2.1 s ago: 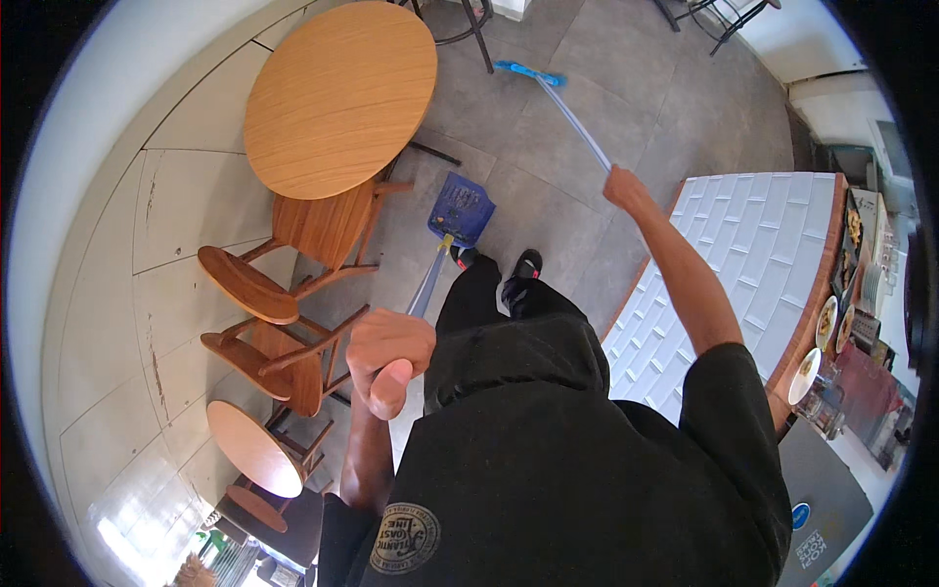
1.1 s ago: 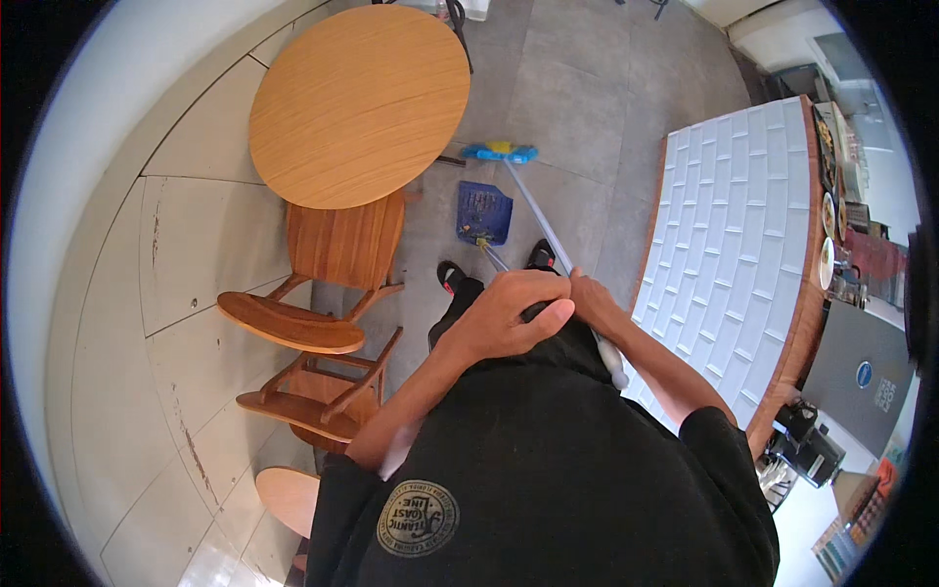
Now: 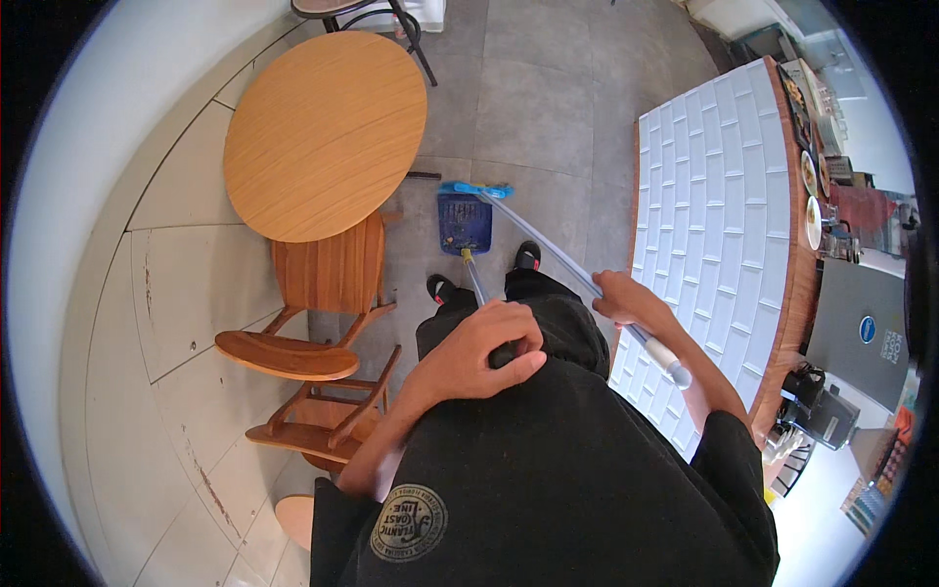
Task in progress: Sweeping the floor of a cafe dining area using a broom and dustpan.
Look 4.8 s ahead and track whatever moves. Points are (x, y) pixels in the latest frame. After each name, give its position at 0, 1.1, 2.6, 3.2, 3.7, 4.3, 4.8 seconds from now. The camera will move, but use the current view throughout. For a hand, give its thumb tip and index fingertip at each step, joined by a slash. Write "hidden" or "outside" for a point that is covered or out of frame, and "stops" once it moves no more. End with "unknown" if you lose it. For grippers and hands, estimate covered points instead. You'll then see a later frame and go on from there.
blue broom with long handle: (544, 244) (541, 220) (533, 214) (532, 218) (526, 225) (570, 212) (650, 175)
dark blue long-handled dustpan: (465, 225) (433, 232) (433, 232) (433, 232) (433, 232) (433, 232) (559, 173)
left hand: (542, 358)/(529, 350) outside outside outside outside (528, 357)/(538, 333) (524, 339)/(496, 352)
right hand: (600, 304)/(604, 299) (584, 288)/(585, 281) (580, 287)/(581, 280) (577, 292)/(580, 283) (568, 294)/(571, 290) (602, 281)/(607, 263) (658, 221)/(658, 225)

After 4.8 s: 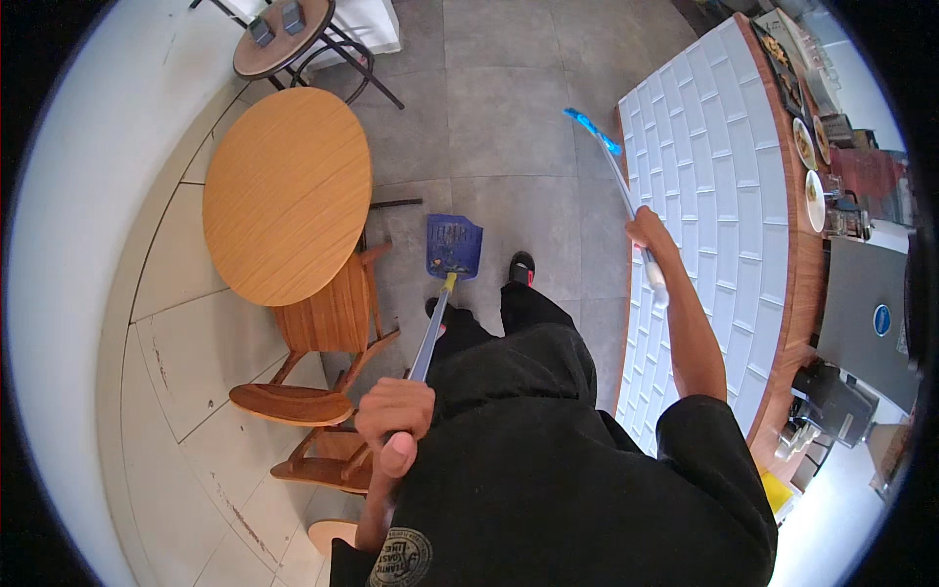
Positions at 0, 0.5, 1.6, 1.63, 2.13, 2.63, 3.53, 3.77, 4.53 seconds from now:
blue broom with long handle: (618, 176) (609, 225) (585, 282) (588, 285) (605, 153) (640, 224) (583, 181) (572, 206) (672, 281)
dark blue long-handled dustpan: (453, 248) (560, 204) (419, 258) (418, 261) (519, 250) (630, 240) (674, 256) (653, 274) (607, 387)
left hand: (412, 439)/(414, 433) (523, 375)/(490, 382) (331, 404)/(348, 413) (332, 403)/(349, 411) (412, 438)/(410, 439) (592, 390)/(559, 407) (654, 474)/(621, 477) (618, 507)/(592, 503) (540, 546)/(534, 531)
right hand: (633, 226)/(634, 229) (633, 290)/(635, 285) (627, 381)/(634, 356) (629, 384)/(637, 360) (632, 214)/(634, 226) (652, 298)/(654, 303) (623, 254)/(624, 251) (629, 262)/(628, 258) (718, 343)/(719, 346)

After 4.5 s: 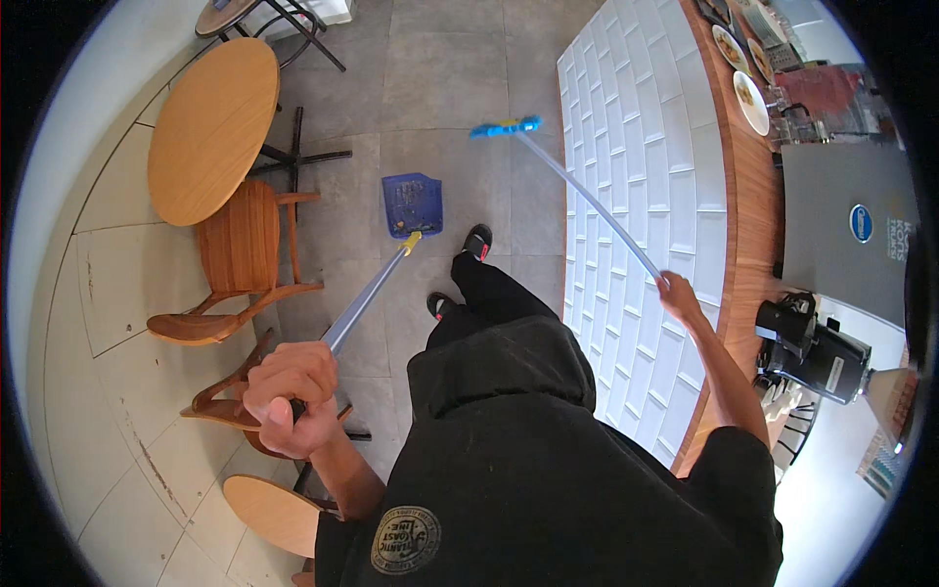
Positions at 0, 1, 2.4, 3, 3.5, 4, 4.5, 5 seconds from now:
blue broom with long handle: (594, 203) (578, 276) (598, 232) (586, 169) (557, 276) (561, 300) (461, 195) (523, 240)
dark blue long-handled dustpan: (412, 207) (492, 329) (612, 288) (615, 264) (594, 292) (550, 320) (549, 329) (510, 320)
left hand: (275, 406)/(310, 411) (376, 476)/(389, 465) (536, 389)/(510, 402) (579, 387)/(543, 394) (588, 367)/(553, 373) (559, 390)/(532, 392) (516, 532)/(488, 515) (506, 504)/(487, 494)
right hand: (657, 274)/(660, 281) (603, 364)/(600, 368) (622, 320)/(627, 317) (599, 228)/(608, 212) (575, 350)/(581, 331) (593, 385)/(596, 364) (513, 244)/(511, 233) (598, 291)/(592, 277)

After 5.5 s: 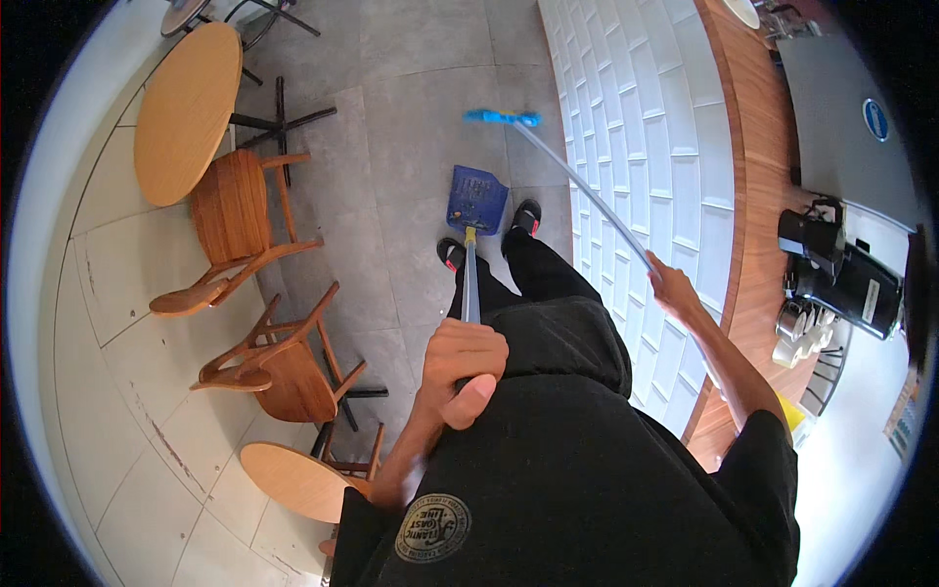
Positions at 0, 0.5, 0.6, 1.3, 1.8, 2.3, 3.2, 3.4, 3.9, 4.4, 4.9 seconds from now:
blue broom with long handle: (584, 188) (558, 182) (545, 215) (534, 223) (531, 262) (532, 258) (534, 230) (541, 244) (522, 259) (540, 129) (529, 81)
dark blue long-handled dustpan: (477, 203) (482, 216) (470, 221) (449, 246) (441, 255) (440, 262) (432, 255) (425, 270) (424, 271) (445, 230) (500, 154)
left hand: (495, 384)/(479, 376) (526, 350)/(509, 346) (527, 348)/(509, 348) (519, 353)/(497, 349) (507, 370)/(487, 364) (507, 366)/(487, 360) (507, 369)/(486, 363) (497, 373)/(477, 366) (495, 370)/(474, 364) (476, 351)/(460, 347) (481, 367)/(463, 365)
right hand: (652, 274)/(649, 247) (576, 247)/(581, 237) (567, 278)/(572, 269) (567, 289)/(573, 290) (568, 325)/(576, 328) (569, 317)/(575, 323) (584, 307)/(583, 308) (587, 327)/(590, 326) (553, 314)/(563, 323) (569, 174)/(581, 185) (524, 138)/(526, 139)

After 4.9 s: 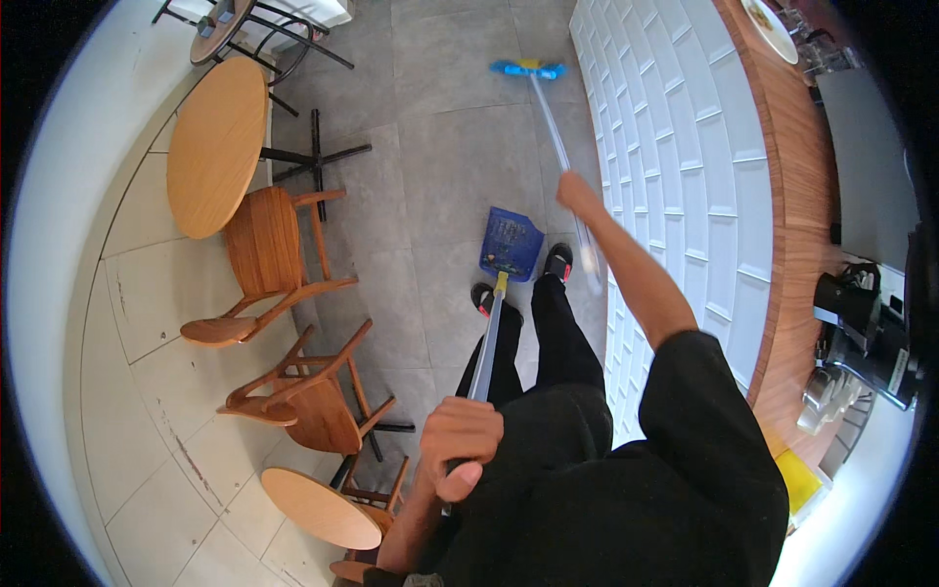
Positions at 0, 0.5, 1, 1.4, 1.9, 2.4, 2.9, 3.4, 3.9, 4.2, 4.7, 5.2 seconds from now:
blue broom with long handle: (553, 129) (567, 247) (442, 105) (511, 250) (536, 246) (520, 320) (564, 146) (606, 280) (630, 337) (615, 257) (615, 349) (562, 300)
dark blue long-handled dustpan: (511, 247) (454, 305) (434, 307) (374, 332) (371, 329) (379, 336) (451, 369) (598, 417) (641, 445) (639, 465) (558, 497) (528, 519)
left hand: (478, 469)/(465, 459) (484, 473)/(477, 461) (428, 546)/(432, 530) (393, 482)/(407, 472) (426, 441)/(423, 435) (435, 448)/(431, 441) (433, 528)/(437, 510) (502, 576)/(501, 554) (541, 581)/(536, 561) outside/(542, 583) outside/(491, 584) outside
right hand: (550, 192)/(552, 192) (623, 340)/(626, 324) (474, 152)/(479, 149) (566, 304)/(566, 294) (597, 326)/(600, 313) (588, 409)/(592, 379) (591, 198)/(596, 196) (618, 362)/(626, 338) (638, 418)/(644, 399) (624, 317)/(628, 302) (638, 425)/(643, 405) (595, 363)/(596, 344)

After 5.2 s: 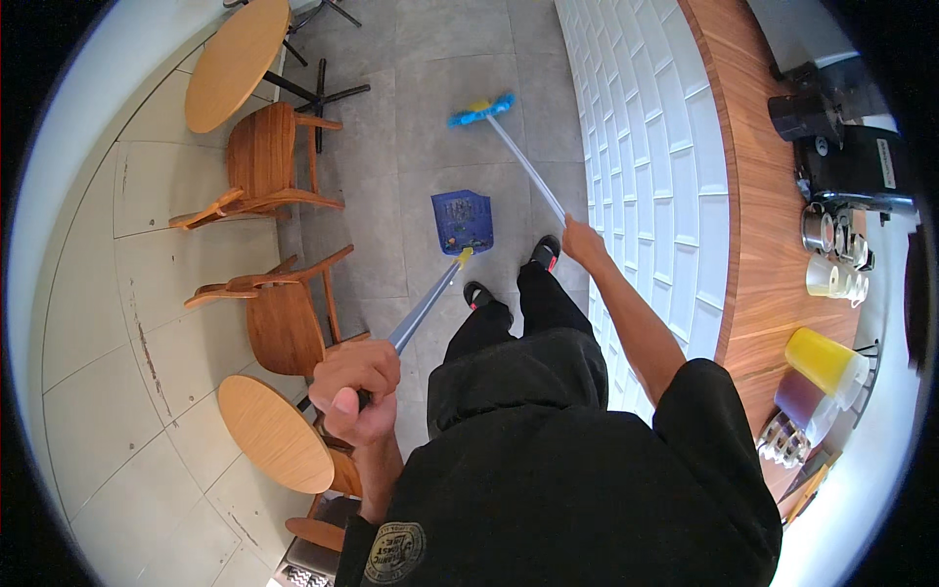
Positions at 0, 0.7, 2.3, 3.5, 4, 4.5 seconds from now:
blue broom with long handle: (531, 170) (585, 202) (556, 291) (524, 304) (524, 190) (525, 312)
dark blue long-handled dustpan: (462, 225) (449, 242) (426, 284) (435, 295) (437, 298) (403, 303)
left hand: (342, 392)/(376, 400) (389, 359)/(405, 367) (438, 352)/(431, 356) (440, 388)/(435, 387) stops
right hand: (569, 237)/(570, 221) (613, 281)/(618, 269) (561, 341)/(565, 346) (569, 367)/(570, 374) (545, 246)/(549, 245) (572, 380)/(576, 373)

